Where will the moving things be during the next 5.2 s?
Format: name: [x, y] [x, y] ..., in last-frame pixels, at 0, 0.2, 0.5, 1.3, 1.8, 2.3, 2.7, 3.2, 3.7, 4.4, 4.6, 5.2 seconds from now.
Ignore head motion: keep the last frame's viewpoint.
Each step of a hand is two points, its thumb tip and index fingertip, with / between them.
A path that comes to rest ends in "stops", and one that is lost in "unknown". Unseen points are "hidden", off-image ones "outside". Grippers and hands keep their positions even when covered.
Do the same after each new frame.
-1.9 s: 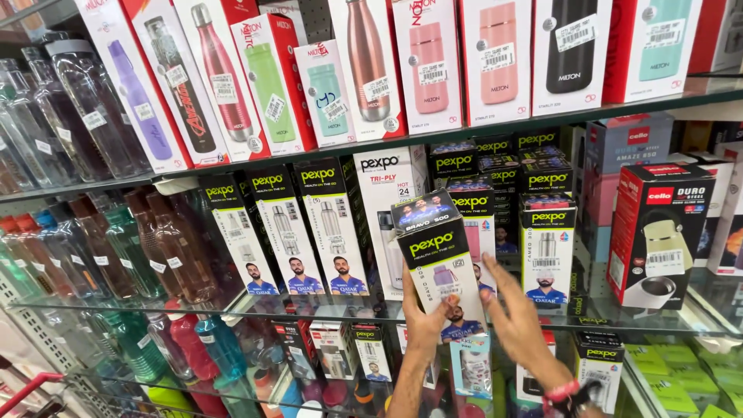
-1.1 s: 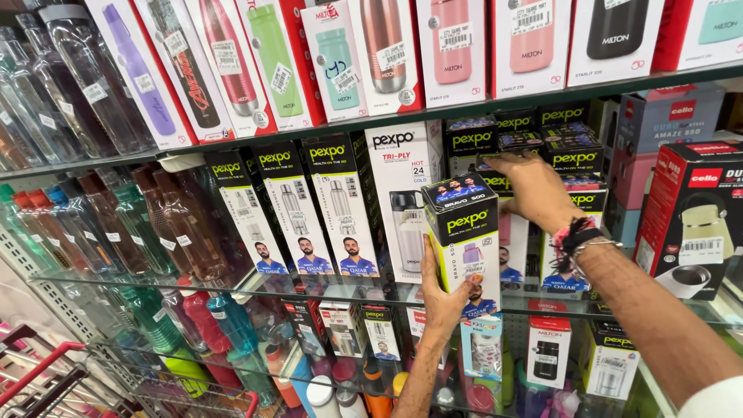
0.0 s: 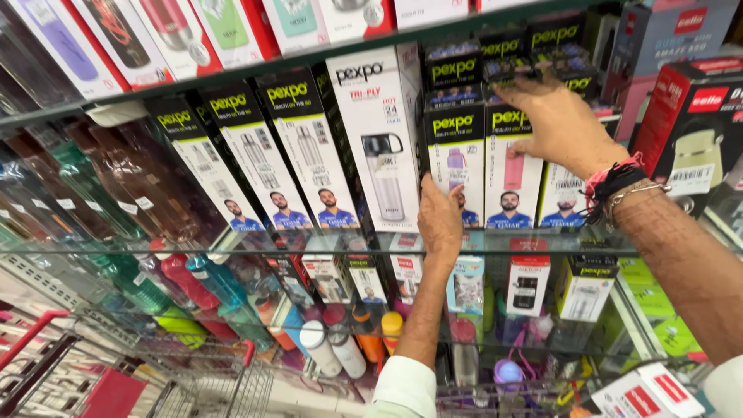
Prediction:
left hand: [457, 195]/[431, 177] [455, 241]/[435, 222] [463, 389]/[456, 372] outside outside outside outside outside outside outside outside outside
right hand: [513, 157]/[498, 90] [519, 194]/[520, 142] [542, 398]/[545, 383] outside outside outside outside outside outside outside outside outside

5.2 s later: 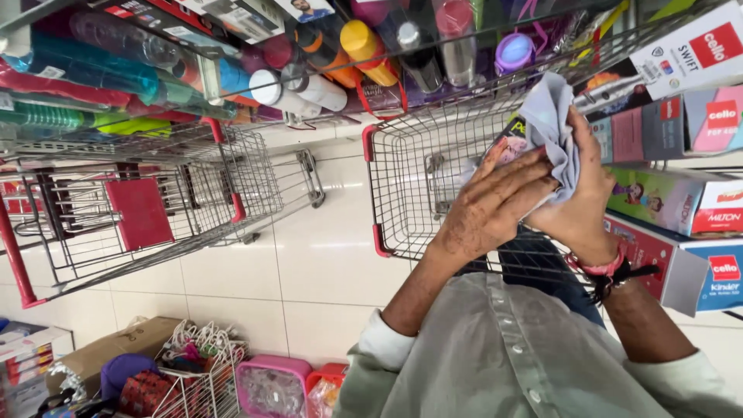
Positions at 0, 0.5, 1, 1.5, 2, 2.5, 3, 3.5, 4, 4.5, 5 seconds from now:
Pexpo Cameo box with steel bottle picture: [522, 151] [528, 173] [542, 176] [551, 152] [508, 151] [515, 161] [496, 155] [521, 171] [529, 199] [537, 148] outside
grey cleaning cloth: [551, 134] [526, 143] [492, 173] [454, 142] [527, 164] [470, 85] [552, 186] [484, 127] [452, 242] hidden hidden
left hand: [528, 197]/[554, 184] [510, 199]/[524, 174] [475, 178]/[480, 161] [447, 160]/[449, 149] [575, 184]/[578, 153] [468, 145]/[469, 117] [517, 228]/[538, 216] [439, 141]/[444, 117] [455, 162]/[465, 180] [523, 215]/[500, 125] [571, 79]/outside
right hand: [512, 188]/[572, 119] [498, 208]/[574, 125] [534, 206]/[565, 154] [642, 137]/[643, 114] [602, 164]/[574, 143] [570, 165]/[543, 155] [572, 179]/[543, 180] [594, 181]/[564, 171] [601, 178]/[600, 132] [552, 143]/[597, 59] [572, 55]/outside

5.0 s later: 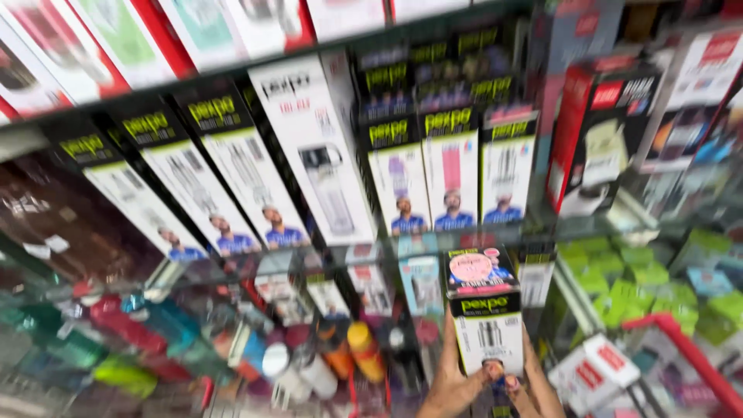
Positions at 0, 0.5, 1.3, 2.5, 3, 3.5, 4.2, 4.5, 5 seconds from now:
Pexpo Cameo box with steel bottle picture: [488, 323] [536, 230] [539, 201] [551, 188] [535, 174] [531, 177] hidden hidden hidden
black and red Cello Duro box with cream bottle picture: [604, 137] [604, 137] [604, 137] [612, 143] [603, 149] [593, 150] hidden hidden hidden
left hand: [499, 374]/[456, 303] [540, 268]/[491, 216] [547, 242]/[502, 210] [580, 244]/[541, 192] [538, 223]/[523, 179] [527, 310]/[513, 286] outside outside outside
right hand: [512, 368]/[521, 328] [544, 277]/[560, 240] [566, 230]/[583, 197] [574, 213]/[635, 158] [569, 214]/[624, 161] [562, 287]/[624, 253] outside outside outside

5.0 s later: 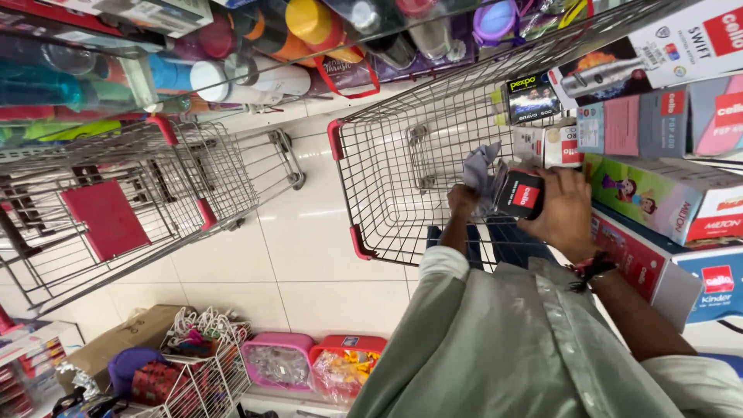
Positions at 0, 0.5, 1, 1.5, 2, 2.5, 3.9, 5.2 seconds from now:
grey cleaning cloth: [482, 176] [502, 168] [462, 196] [467, 251] [480, 265] [478, 224] [499, 271] [458, 303]
black and red Cello Duro Steel box with blue bottle picture: [517, 194] [514, 209] [509, 236] [566, 240] [572, 259] [578, 214] [576, 186] [525, 243]
left hand: [479, 188]/[472, 194] [496, 257]/[503, 246] [470, 229]/[477, 208] [467, 204]/[476, 193] [523, 221]/[539, 157] [520, 260]/[502, 170] [510, 240]/[522, 214] [497, 256]/[503, 219]
right hand: [521, 222]/[536, 170] [497, 236]/[531, 185] [492, 254]/[540, 189] [581, 281]/[614, 168] [683, 257]/[639, 149] [667, 201]/[660, 112] [548, 237]/[668, 204] [513, 259]/[587, 154]

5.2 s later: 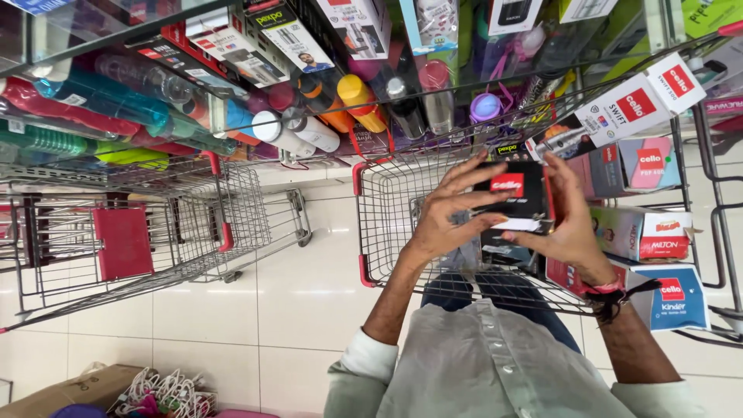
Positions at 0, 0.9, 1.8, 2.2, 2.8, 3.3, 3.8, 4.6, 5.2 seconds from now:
black and red Cello Duro Steel box with blue bottle picture: [513, 203] [500, 192] [467, 47] [473, 18] [475, 22] [507, 6] [507, 5] outside [491, 49]
red and white Milton box with black flask picture: [513, 14] [513, 14] [513, 14] [513, 14] [513, 14] outside outside outside [552, 34]
left hand: [495, 219]/[497, 188] [509, 227]/[510, 187] [476, 100]/[419, 33] [483, 79]/[416, 21] [478, 74]/[426, 37] [486, 79]/[451, 43] [534, 71]/[448, 56] [531, 31]/[450, 23] [472, 180]/[445, 161]
right hand: [506, 234]/[549, 154] [494, 231]/[529, 149] [470, 119]/[496, 69] [473, 81]/[491, 30] [499, 58]/outside outside outside outside [542, 90]/[569, 59]

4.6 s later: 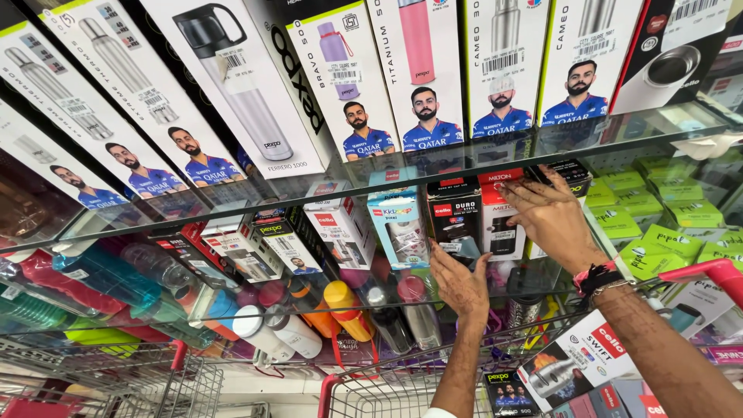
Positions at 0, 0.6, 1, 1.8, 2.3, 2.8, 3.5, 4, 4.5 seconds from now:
black and red Cello Duro Steel box with blue bottle picture: [456, 221] [453, 264] stops
white Cello Swift bottle box: [580, 358] [580, 358] [580, 358] [580, 358] [568, 379] outside outside outside outside
red and white Milton box with black flask picture: [503, 216] [501, 260] stops
left hand: [490, 255]/[430, 244] [461, 379]/[433, 354] outside outside outside outside outside/[439, 397] outside outside
right hand: [509, 221]/[503, 190] [500, 297]/[514, 277] [467, 368]/[468, 351] [623, 371]/[690, 347] [558, 401]/[618, 369] outside outside outside outside

